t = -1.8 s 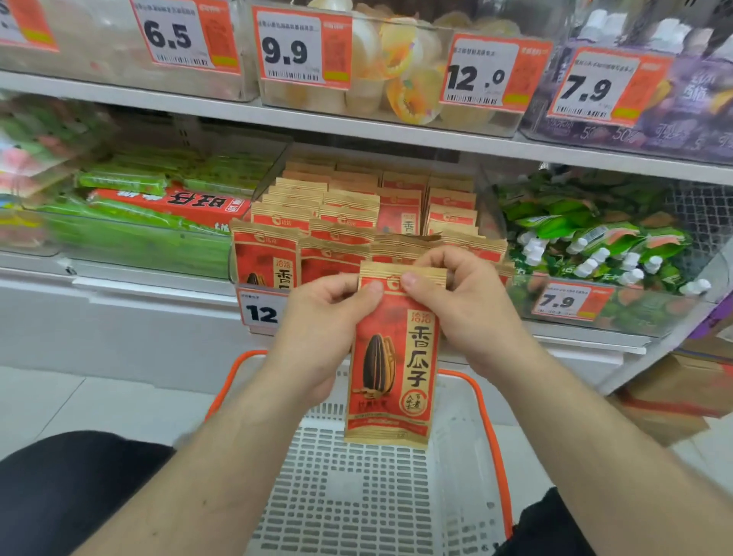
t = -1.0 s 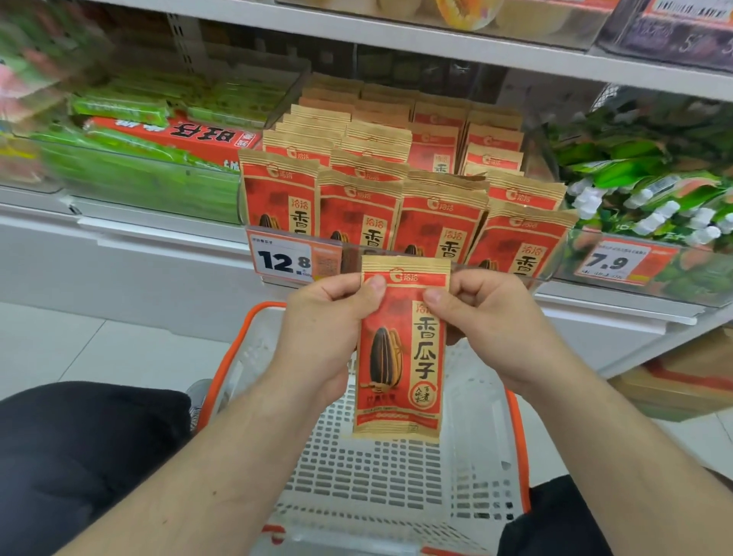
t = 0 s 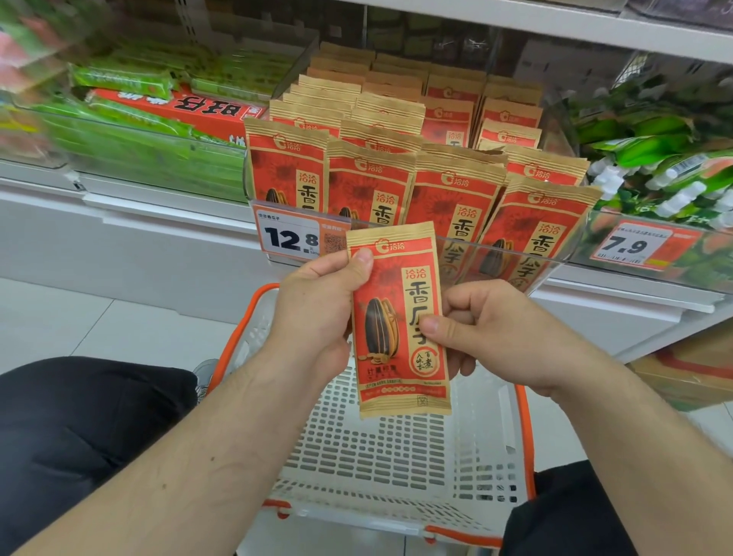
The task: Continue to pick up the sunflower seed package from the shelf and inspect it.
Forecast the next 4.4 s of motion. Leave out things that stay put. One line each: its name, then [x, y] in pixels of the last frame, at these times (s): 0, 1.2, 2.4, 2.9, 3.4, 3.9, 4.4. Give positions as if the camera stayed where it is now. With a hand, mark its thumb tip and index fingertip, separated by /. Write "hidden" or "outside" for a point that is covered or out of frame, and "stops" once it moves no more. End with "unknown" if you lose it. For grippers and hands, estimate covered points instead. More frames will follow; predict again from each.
red and tan sunflower seed packet: [399, 321] [395, 326] [410, 337] [406, 330] [401, 326] [412, 329] [418, 337]
left hand: [376, 252]/[384, 253] [413, 274]/[372, 262] [410, 290]/[412, 303] [402, 281]/[405, 299] [396, 280]/[397, 284] [395, 267]/[408, 284] [390, 280]/[398, 296]
right hand: [417, 323]/[419, 337] [391, 387]/[380, 320] [418, 353]/[403, 310] [422, 386]/[383, 298] [416, 404]/[386, 277] [388, 400]/[424, 244] [443, 273]/[437, 301]

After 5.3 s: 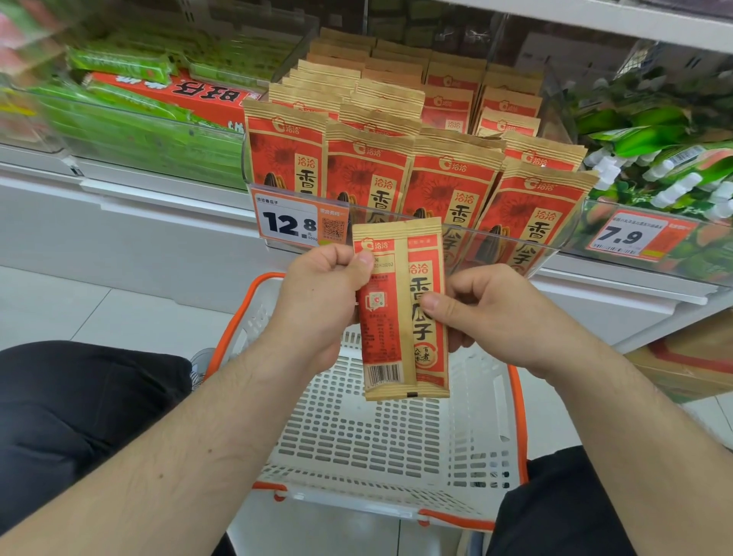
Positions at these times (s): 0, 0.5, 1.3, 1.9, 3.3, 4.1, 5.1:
red and tan sunflower seed packet: [402, 310] [396, 305] [396, 307] [406, 346] [411, 329] [415, 309] [356, 259]
left hand: [368, 252]/[378, 265] [359, 250]/[371, 259] [383, 243]/[359, 262] [419, 297]/[408, 305] [422, 284]/[386, 284] [427, 350]/[403, 305] [299, 226]/[335, 206]
right hand: [419, 296]/[429, 322] [416, 321]/[408, 325] [402, 375]/[390, 305] [425, 284]/[420, 310] [424, 388]/[380, 291] [426, 285]/[419, 295] [442, 315]/[430, 274]

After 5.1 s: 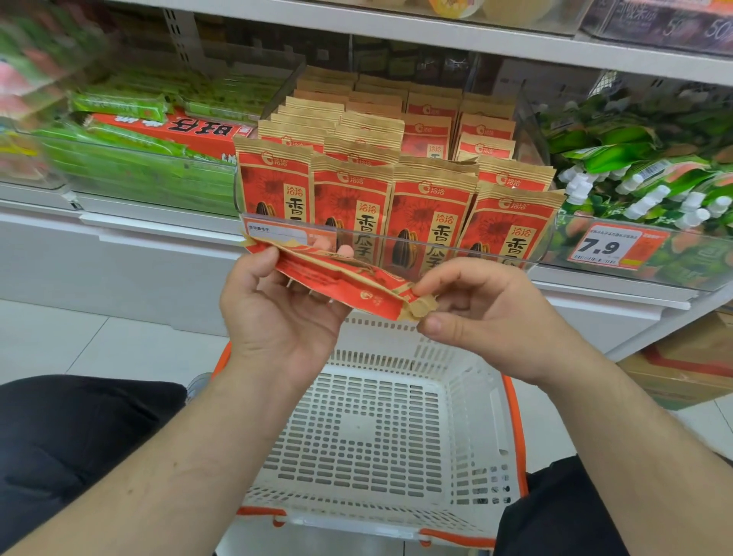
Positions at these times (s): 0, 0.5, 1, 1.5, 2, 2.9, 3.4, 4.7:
red and tan sunflower seed packet: [341, 281] [373, 314] [488, 209] [551, 41] [434, 156] [425, 144] stops
red and tan sunflower seed packet: hidden hidden hidden hidden hidden [448, 177] [514, 14] [446, 341]
left hand: [288, 252]/[322, 232] [339, 267]/[377, 240] [411, 263]/[424, 230] [436, 105]/[430, 78] [441, 175]/[446, 145] [438, 175]/[428, 161] [477, 149]/[479, 110] [435, 288]/[443, 291]
right hand: [421, 332]/[412, 293] [429, 345]/[409, 280] [465, 240]/[478, 213] [552, 69]/[553, 62] [441, 143]/[439, 134] [437, 170]/[432, 171] outside [473, 285]/[463, 322]

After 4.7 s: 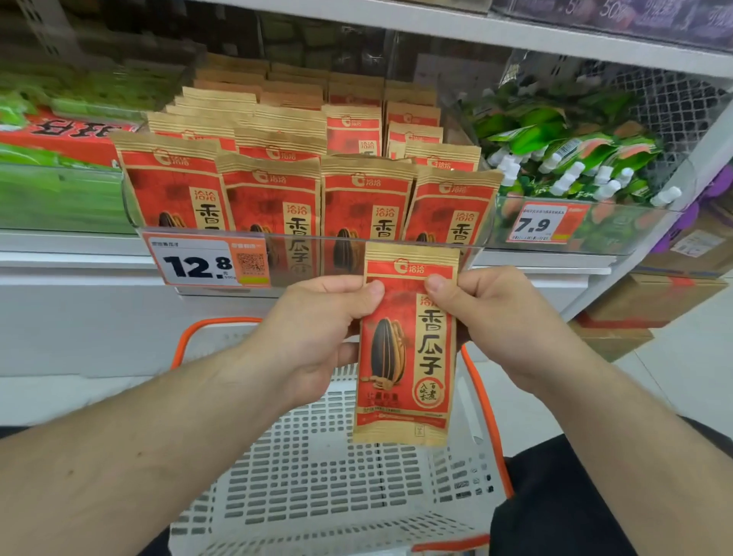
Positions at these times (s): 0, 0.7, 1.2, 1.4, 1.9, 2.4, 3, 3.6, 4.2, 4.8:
red and tan sunflower seed packet: [404, 344] [396, 331] [391, 328] [390, 328] [381, 334] [387, 353] [408, 368] [401, 363] [399, 361] [422, 349]
left hand: [385, 288]/[394, 289] [372, 277]/[375, 275] [363, 278]/[374, 275] [358, 278]/[373, 276] [369, 286]/[381, 297] [422, 332]/[370, 302] [421, 321]/[402, 337] [401, 311]/[387, 343] [390, 308]/[406, 326] [393, 285]/[411, 305]
right hand: [425, 278]/[419, 320] [408, 319]/[404, 339] [414, 361]/[405, 331] [412, 391]/[399, 324] [404, 414]/[376, 324] [367, 358]/[384, 349] [422, 290]/[418, 320] [404, 339]/[420, 373] [428, 406]/[431, 413] [427, 316]/[413, 299]

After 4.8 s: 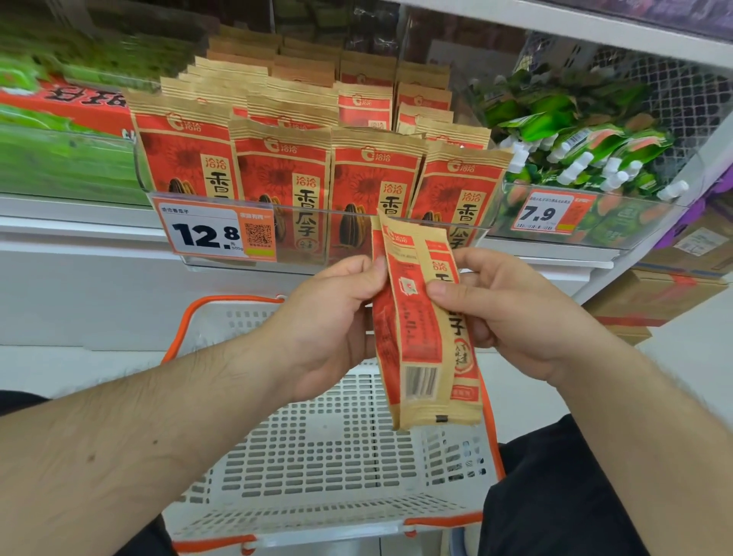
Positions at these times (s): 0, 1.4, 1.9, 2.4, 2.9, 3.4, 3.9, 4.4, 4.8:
red and tan sunflower seed packet: [424, 323] [401, 319] [395, 311] [385, 329] [399, 351] [392, 345] [395, 335] [411, 346] [410, 343]
left hand: [398, 258]/[414, 281] [378, 274]/[380, 284] [368, 273]/[380, 282] [412, 292]/[377, 292] [405, 309]/[413, 313] [394, 300]/[409, 299] [389, 296]/[398, 296] [414, 374]/[401, 351] [408, 376]/[404, 360]
right hand: [430, 290]/[417, 275] [415, 337]/[403, 297] [405, 382]/[389, 280] [395, 299]/[376, 290] [417, 288]/[415, 316] [404, 370]/[386, 311] [413, 404]/[363, 304] [416, 309]/[422, 330] [420, 286]/[414, 324]

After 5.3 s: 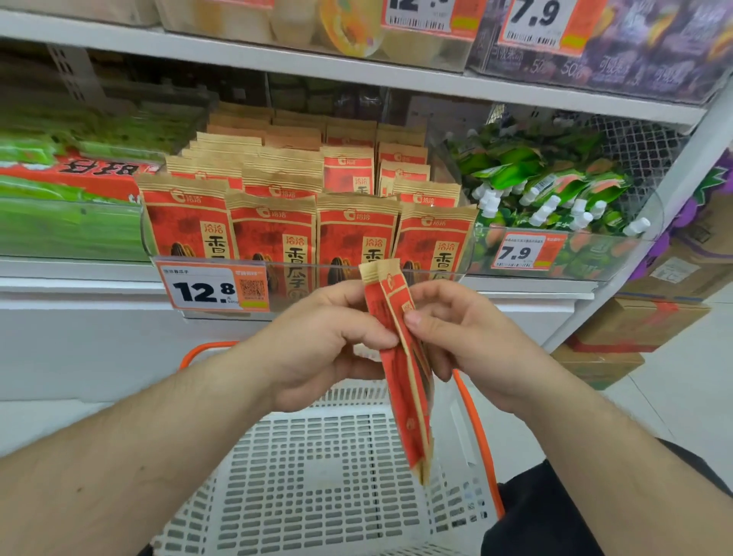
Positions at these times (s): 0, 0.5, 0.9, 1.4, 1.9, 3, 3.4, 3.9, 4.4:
red and tan sunflower seed packet: [403, 367] [432, 180] [437, 66] [356, 186] [352, 178] stops
red and tan sunflower seed packet: hidden hidden hidden hidden [371, 187] [421, 318] [420, 347] [410, 345] [406, 342]
left hand: [396, 353]/[419, 322] [346, 114]/[357, 123] [352, 183]/[355, 181] [358, 209]/[351, 206] [350, 178]/[362, 182] [391, 258]/[413, 266] [394, 289]/[405, 295] [383, 292]/[390, 290] [374, 294]/[387, 293]
right hand: [396, 315]/[394, 300] [481, 176]/[478, 193] [483, 78]/[464, 76] [367, 170]/[370, 161] [336, 101]/[342, 153] [454, 230]/[409, 269] [440, 277]/[412, 315] [430, 327]/[417, 356] [419, 369]/[404, 339]

